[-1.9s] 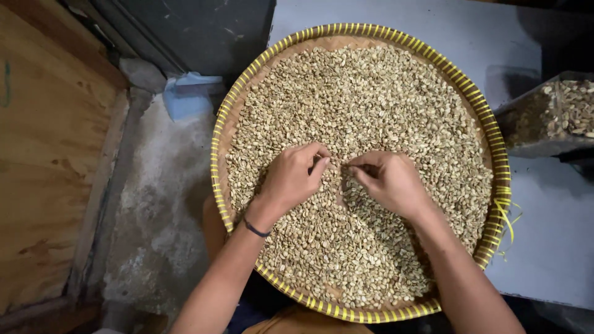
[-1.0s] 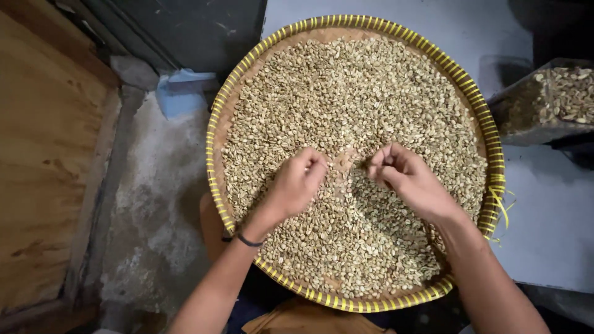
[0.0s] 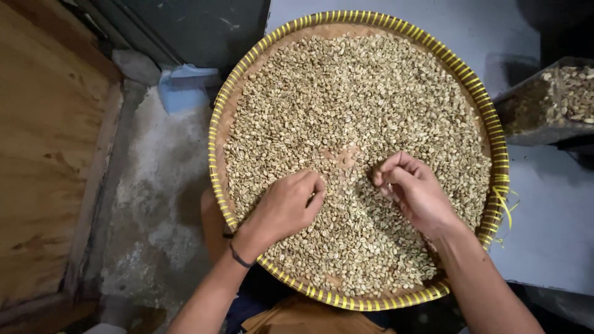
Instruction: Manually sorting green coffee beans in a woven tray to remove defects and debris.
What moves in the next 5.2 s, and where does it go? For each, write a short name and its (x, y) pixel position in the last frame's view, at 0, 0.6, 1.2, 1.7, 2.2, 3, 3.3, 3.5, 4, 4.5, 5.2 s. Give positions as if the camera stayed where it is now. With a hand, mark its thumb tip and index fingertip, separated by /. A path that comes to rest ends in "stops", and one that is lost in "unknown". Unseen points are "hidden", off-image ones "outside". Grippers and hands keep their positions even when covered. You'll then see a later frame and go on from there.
left hand: (322, 193)/(320, 196) (312, 146)/(315, 155) (317, 155)/(325, 145) (302, 133)/(307, 141) (294, 132)/(304, 138) (301, 154)/(303, 145) (297, 148)/(299, 145) (279, 135)/(285, 143) (290, 138)/(296, 140) (297, 142)/(297, 140) (294, 142)/(296, 146)
right hand: (383, 177)/(383, 171) (362, 172)/(361, 168) (369, 146)/(358, 149) (324, 160)/(318, 149) (334, 160)/(337, 160) (330, 146)/(335, 151) (324, 155)/(315, 149) (317, 159)/(315, 153) (323, 163)/(327, 162) (317, 136)/(315, 129) (344, 129)/(337, 130)

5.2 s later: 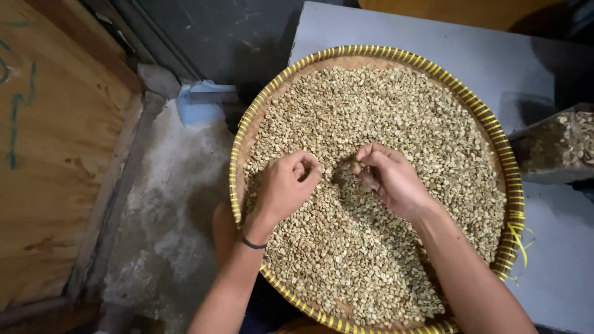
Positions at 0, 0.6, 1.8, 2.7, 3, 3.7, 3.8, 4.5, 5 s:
left hand: (314, 168)/(315, 171) (314, 170)/(319, 169) (297, 174)/(300, 175) (329, 207)/(324, 208) (323, 183)/(329, 192) (346, 205)/(346, 204) (345, 206)/(344, 204) (353, 193)/(358, 208) (382, 230)/(393, 221)
right hand: (363, 158)/(356, 159) (337, 186)/(331, 182) (364, 194)/(354, 197) (383, 192)/(376, 192) (370, 217)/(364, 215) (401, 207)/(403, 206) (405, 211)/(413, 205) (380, 228)/(380, 229) (422, 211)/(426, 210)

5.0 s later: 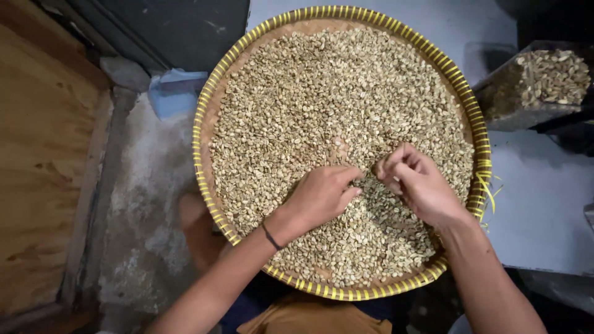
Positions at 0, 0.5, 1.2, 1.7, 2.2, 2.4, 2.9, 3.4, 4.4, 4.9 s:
left hand: (350, 194)/(361, 184) (358, 182)/(357, 182) (341, 167)/(349, 160) (347, 173)/(354, 169) (350, 169)/(347, 172) (343, 151)/(345, 161) (327, 143)/(332, 142) (329, 149)/(327, 150) (350, 172)/(344, 173) (369, 171)/(377, 169)
right hand: (387, 170)/(390, 168) (389, 189)/(378, 185) (403, 167)/(397, 167) (372, 166)/(372, 161) (402, 151)/(391, 158) (387, 173)/(379, 165) (397, 149)/(389, 158) (350, 171)/(347, 168) (393, 165)/(386, 171) (378, 179)/(382, 170)

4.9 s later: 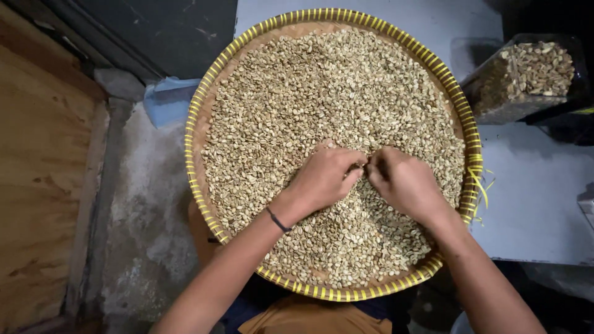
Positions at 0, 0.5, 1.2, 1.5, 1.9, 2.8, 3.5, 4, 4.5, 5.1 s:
handful of defective coffee beans: hidden hidden hidden (347, 164) (366, 168) (578, 44) hidden hidden hidden hidden
left hand: (359, 170)/(367, 168) (355, 155)/(353, 165) (363, 169)/(365, 171) (348, 142)/(356, 149) (408, 174)/(397, 121) (390, 180)/(389, 135) (343, 134)/(335, 103) (311, 157)/(320, 126) (319, 138)/(329, 131) (321, 133)/(324, 131)
right hand: (370, 177)/(374, 168) (408, 146)/(405, 151) (378, 169)/(373, 164) (365, 152)/(354, 165) (362, 144)/(357, 157) outside/(562, 27) (323, 158)/(348, 117) (298, 217)/(296, 174) (360, 146)/(357, 139) (353, 149)/(360, 145)

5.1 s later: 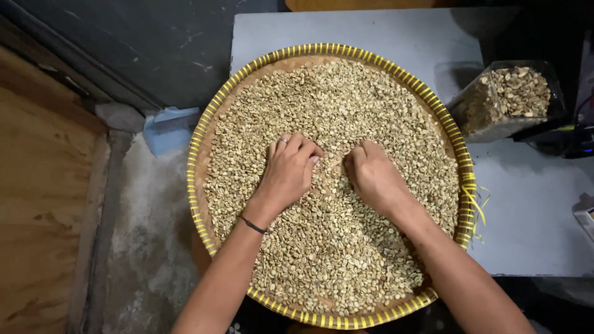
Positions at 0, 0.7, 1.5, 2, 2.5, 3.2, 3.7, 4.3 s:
left hand: (317, 162)/(319, 159) (330, 182)/(329, 180) (300, 153)/(297, 154) (293, 155)/(302, 147) (301, 167)/(299, 167) (287, 150)/(293, 150) (283, 150)/(294, 151) (310, 196)/(315, 193)
right hand: (349, 174)/(355, 169) (384, 143)/(374, 139) (351, 152)/(349, 148) (324, 156)/(325, 155) (327, 166)/(317, 168) (332, 161)/(321, 163) (299, 204)/(295, 194) (335, 162)/(325, 166)

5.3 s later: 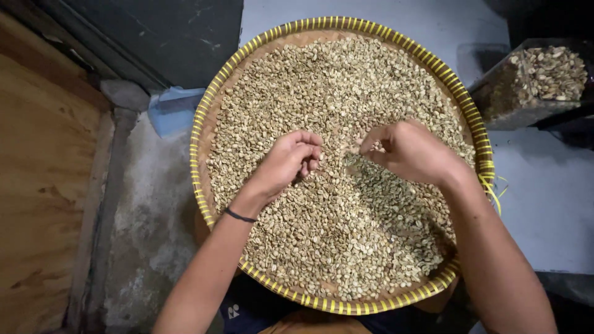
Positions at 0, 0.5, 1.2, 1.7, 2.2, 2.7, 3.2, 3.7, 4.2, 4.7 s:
handful of defective coffee beans: hidden hidden hidden hidden hidden hidden (314, 161) (320, 187) (297, 169) hidden
left hand: (312, 149)/(321, 145) (341, 171)/(339, 172) (331, 163)/(339, 157) (325, 151)/(323, 153) (338, 172)/(344, 162) (342, 158)/(339, 160) (323, 139)/(328, 143) (330, 197)/(339, 191) (306, 147)/(310, 157) (311, 162)/(314, 164)
right hand: (368, 157)/(360, 155) (378, 162)/(370, 156) (363, 183)/(364, 178) (374, 159)/(366, 158) (355, 164)/(361, 163) (375, 173)/(371, 171) (363, 176)/(364, 175) (359, 177)/(359, 176) (370, 162)/(368, 165) (329, 190)/(329, 184)

